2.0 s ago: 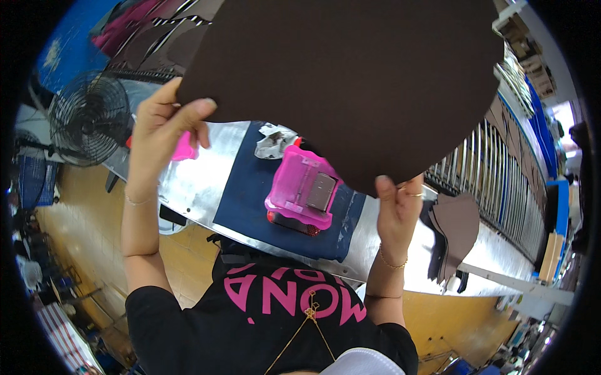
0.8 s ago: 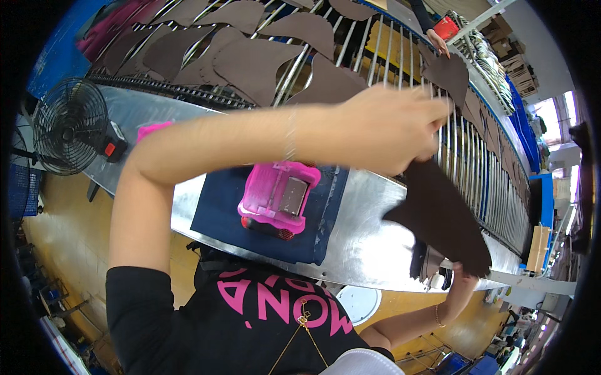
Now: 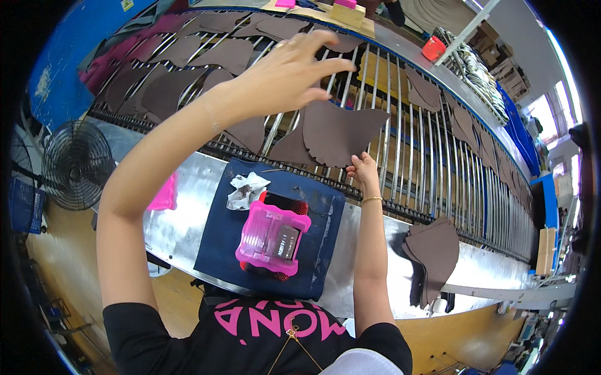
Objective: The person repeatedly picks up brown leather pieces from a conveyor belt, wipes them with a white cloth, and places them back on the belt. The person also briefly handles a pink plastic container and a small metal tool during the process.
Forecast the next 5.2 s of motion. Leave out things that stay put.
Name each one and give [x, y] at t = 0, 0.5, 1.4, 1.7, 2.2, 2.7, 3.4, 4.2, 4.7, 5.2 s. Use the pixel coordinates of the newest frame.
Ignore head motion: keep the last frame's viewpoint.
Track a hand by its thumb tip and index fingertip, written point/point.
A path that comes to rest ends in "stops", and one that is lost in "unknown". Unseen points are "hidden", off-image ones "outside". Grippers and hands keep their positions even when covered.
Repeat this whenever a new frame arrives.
brown leather piece: [436, 253] [445, 249] [474, 213] [336, 162] [244, 222] [404, 274] [364, 131] [319, 128] stops
brown leather piece: hidden hidden [430, 253] [430, 253] [430, 253] [430, 253] [430, 253] [450, 258] [446, 255] [398, 160]
left hand: [322, 90]/[349, 66] [287, 112]/[306, 81] [320, 166]/[334, 126] [209, 118]/[219, 111] [184, 191]/[188, 189] [308, 247]/[314, 237] [325, 123]/[323, 109] [322, 135]/[318, 113] [329, 152]/[329, 140] [290, 127]/[301, 129]
right hand: [353, 154]/[353, 152] [435, 243]/[442, 247] [477, 262]/[476, 253] [349, 219]/[367, 196] [331, 249]/[326, 235] [435, 292]/[434, 287] [431, 282]/[442, 288] [455, 287]/[458, 288] [445, 277]/[448, 275] [447, 244]/[459, 227]

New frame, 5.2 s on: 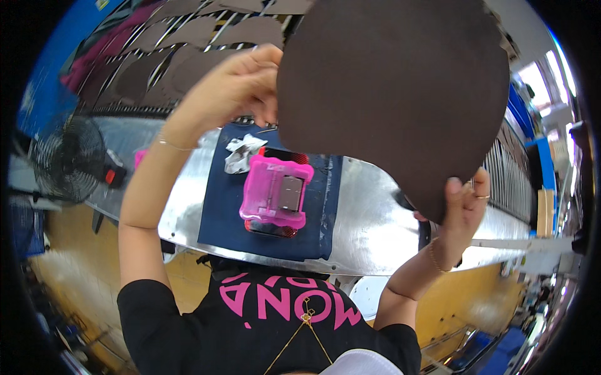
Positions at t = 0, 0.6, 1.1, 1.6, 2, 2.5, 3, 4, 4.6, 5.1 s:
brown leather piece: [394, 94] [283, 87] [307, 168] [433, 174] [361, 35] [305, 43] stops
brown leather piece: [436, 199] [436, 199] [436, 199] [436, 199] [436, 199] [436, 199] [443, 197] [333, 35] [226, 112] [359, 230]
left hand: [282, 71]/[293, 75] [136, 128]/[129, 129] [203, 167]/[200, 159] [321, 189]/[325, 176] [225, 138]/[226, 122] [174, 169]/[171, 158] [204, 145]/[208, 133] [241, 99]/[249, 84] [137, 157]/[130, 161] [250, 182]/[259, 178]
right hand: [454, 177]/[463, 161] [298, 185]/[305, 166] [348, 206]/[343, 196] [451, 224]/[451, 215] [387, 72]/[388, 69] [352, 60]/[362, 57] [439, 228]/[450, 234] [414, 147]/[411, 126] [298, 185]/[291, 176] [371, 232]/[370, 221]

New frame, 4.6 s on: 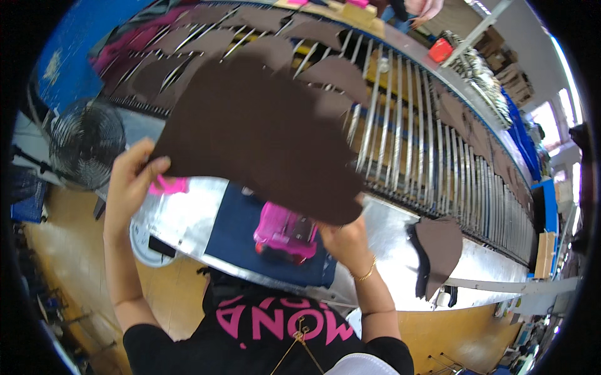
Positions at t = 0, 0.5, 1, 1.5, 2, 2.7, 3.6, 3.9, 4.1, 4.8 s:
brown leather piece: [258, 136] [365, 264] [424, 161] [380, 149] [380, 149] [380, 149] [380, 149] [380, 149] [380, 149] hidden
brown leather piece: [439, 248] [439, 248] [439, 248] [439, 248] [441, 245] [476, 196] [324, 191] [394, 245] [412, 270] [385, 136]
left hand: [165, 163]/[157, 165] [272, 207]/[282, 204] [324, 181]/[328, 164] [239, 168]/[242, 152] [262, 167]/[269, 150] [298, 170]/[301, 147] [230, 190]/[231, 184] [296, 221]/[296, 215] [335, 234]/[334, 231] [281, 98]/[280, 76]
right hand: [316, 216]/[311, 207] [375, 266]/[375, 256] [450, 205]/[452, 197] [421, 182]/[429, 176] [434, 275]/[440, 285] [476, 250]/[482, 241] [361, 231]/[363, 220] [398, 269]/[402, 262] [426, 292]/[431, 284] [399, 164]/[402, 161]

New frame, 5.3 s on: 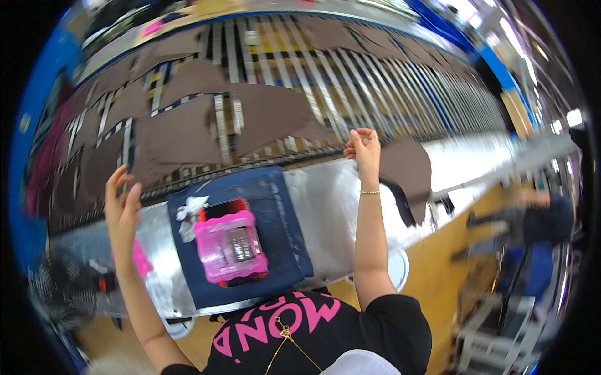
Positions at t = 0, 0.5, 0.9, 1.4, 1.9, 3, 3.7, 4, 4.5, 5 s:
brown leather piece: [408, 171] [408, 171] [406, 169] [407, 171] [411, 134] [237, 219] [359, 150] [280, 113] [254, 104] [247, 112]
left hand: [136, 185]/[125, 165] [158, 177]/[150, 154] [164, 192]/[153, 166] [172, 194]/[162, 170] [207, 180]/[197, 145] [163, 240]/[161, 233] [305, 97]/[299, 95] [300, 48]/[311, 21] [172, 127]/[165, 88] [184, 159]/[176, 121]
right hand: [356, 131]/[358, 134] [417, 199]/[431, 202] [417, 198]/[430, 200] [419, 200]/[431, 203] [429, 160]/[426, 148] [304, 219]/[301, 214] [416, 172]/[422, 162] [323, 120]/[321, 115] [283, 111]/[287, 115] [417, 199]/[432, 202]

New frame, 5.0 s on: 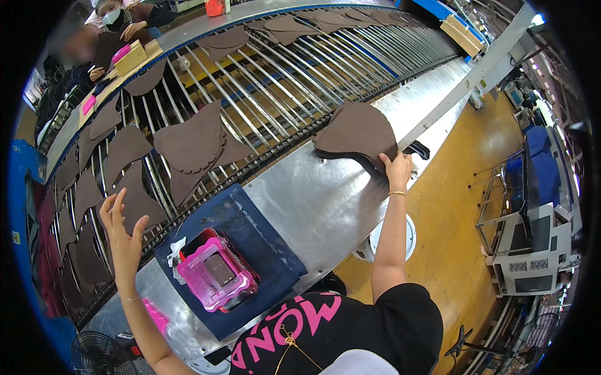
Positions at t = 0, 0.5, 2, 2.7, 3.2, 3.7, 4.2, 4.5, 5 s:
brown leather piece: [359, 131] [353, 135] [275, 210] [203, 109] [195, 148] [166, 169] stops
brown leather piece: hidden hidden [313, 157] [313, 157] [333, 143] [91, 253] [145, 208] [187, 241] [223, 246]
left hand: [143, 219]/[123, 191] [155, 226]/[133, 196] [206, 266]/[201, 261] [170, 137]/[169, 125] [175, 170]/[167, 168] [171, 196]/[158, 172] [107, 321]/[105, 315] [153, 304]/[154, 304] [229, 253]/[222, 248]
right hand: [382, 155]/[398, 151] [388, 141]/[393, 136] [334, 195]/[330, 188] [384, 144]/[396, 138] [387, 154]/[400, 149] [353, 120]/[353, 100] [213, 252]/[209, 249] [259, 227]/[255, 226] [363, 163]/[360, 157]

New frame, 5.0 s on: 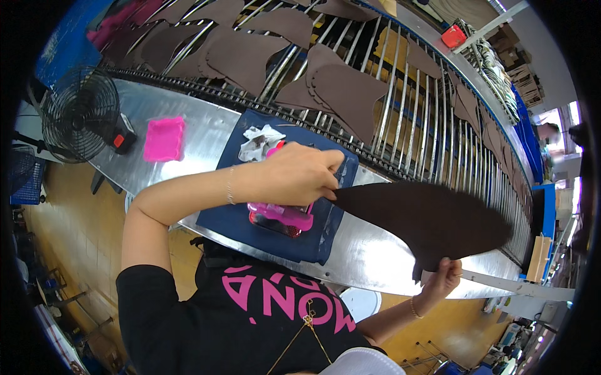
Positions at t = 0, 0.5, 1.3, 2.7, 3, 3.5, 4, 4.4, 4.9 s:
brown leather piece: [437, 220] [405, 55] [368, 55] stops
brown leather piece: [440, 235] [440, 235] [440, 235] [438, 234] [442, 234] [431, 230] [445, 231] [428, 113] [289, 121]
left hand: [328, 195]/[328, 187] [249, 111]/[248, 95] [202, 125]/[201, 114] [240, 124]/[246, 113] [257, 126]/[262, 117] [281, 141]/[290, 128] [300, 147]/[309, 131] [288, 110]/[291, 103] [177, 126]/[179, 125]
right hand: [443, 258]/[444, 252] [428, 101]/[429, 98] [427, 103]/[433, 100] [426, 262]/[435, 276] [440, 268]/[438, 269] [431, 267]/[444, 268] [461, 272]/[464, 273] [428, 206]/[438, 198] [330, 191]/[328, 185]

